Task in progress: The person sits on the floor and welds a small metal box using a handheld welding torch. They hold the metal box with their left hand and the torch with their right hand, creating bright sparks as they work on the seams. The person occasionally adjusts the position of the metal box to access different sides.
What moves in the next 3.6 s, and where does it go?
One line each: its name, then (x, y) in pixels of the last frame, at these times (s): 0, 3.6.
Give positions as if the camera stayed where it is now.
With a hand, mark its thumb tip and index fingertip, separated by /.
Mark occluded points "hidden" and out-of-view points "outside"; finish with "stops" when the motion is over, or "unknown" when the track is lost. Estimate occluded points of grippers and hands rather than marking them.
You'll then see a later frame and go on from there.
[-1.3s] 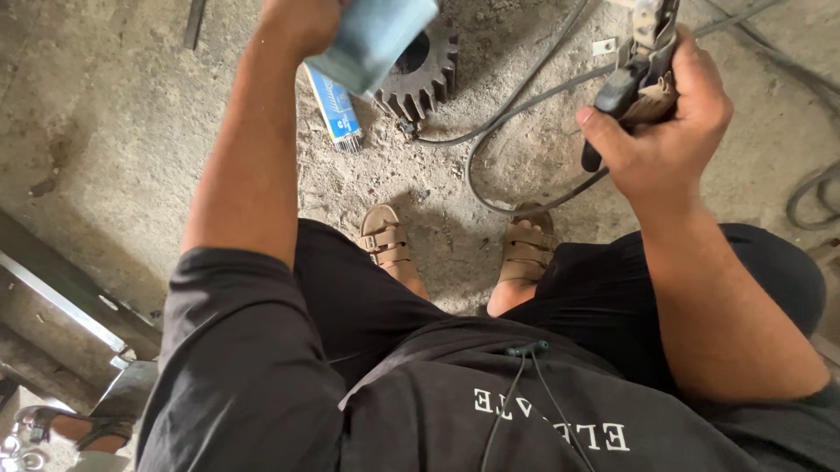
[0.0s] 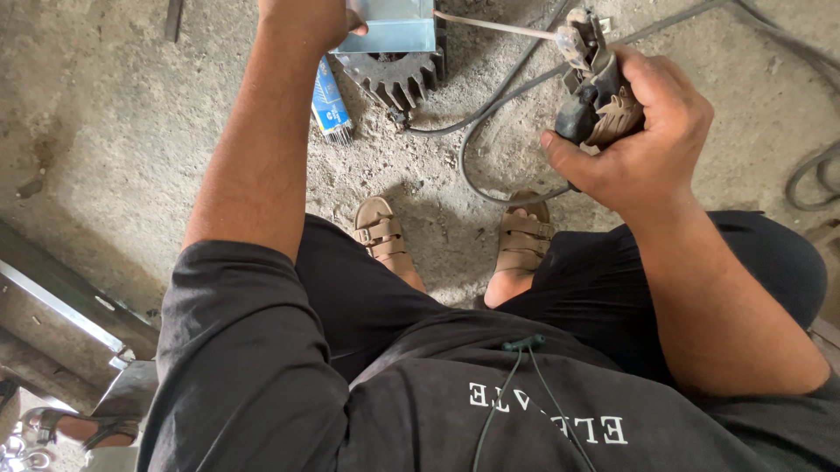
small galvanized metal box: (387, 25) (390, 5)
left hand: (362, 26)/(344, 13) (374, 35)/(366, 4)
right hand: (552, 130)/(600, 70) (530, 136)/(588, 74)

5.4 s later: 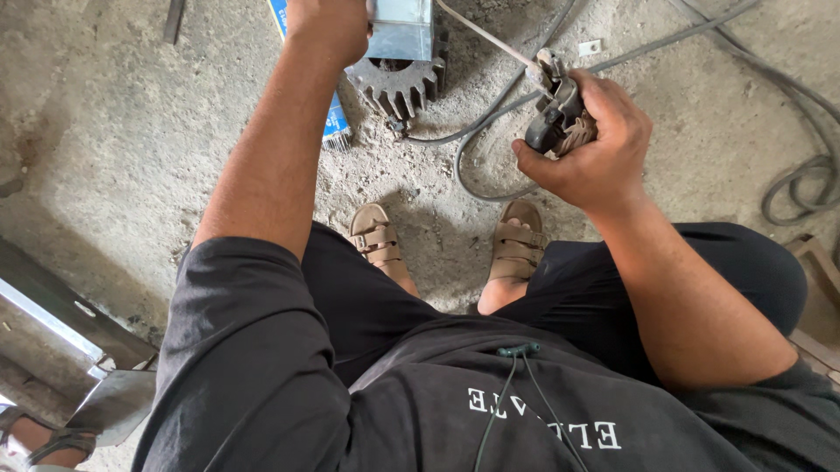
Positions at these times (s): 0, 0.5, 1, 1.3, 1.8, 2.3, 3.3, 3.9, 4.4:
small galvanized metal box: (398, 28) (398, 28) (397, 29) (395, 24) outside outside stops
welding torch (electrode holder with cable): (558, 111) (557, 109) (609, 84) (608, 79) (615, 83) (633, 83) (677, 210) (671, 150) (671, 150)
right hand: (520, 136)/(563, 79) (516, 141)/(561, 87) (558, 110)/(604, 76) (558, 103)/(607, 64) (569, 106)/(616, 75) (614, 79)/(640, 62) (699, 187)/(689, 196) outside unknown

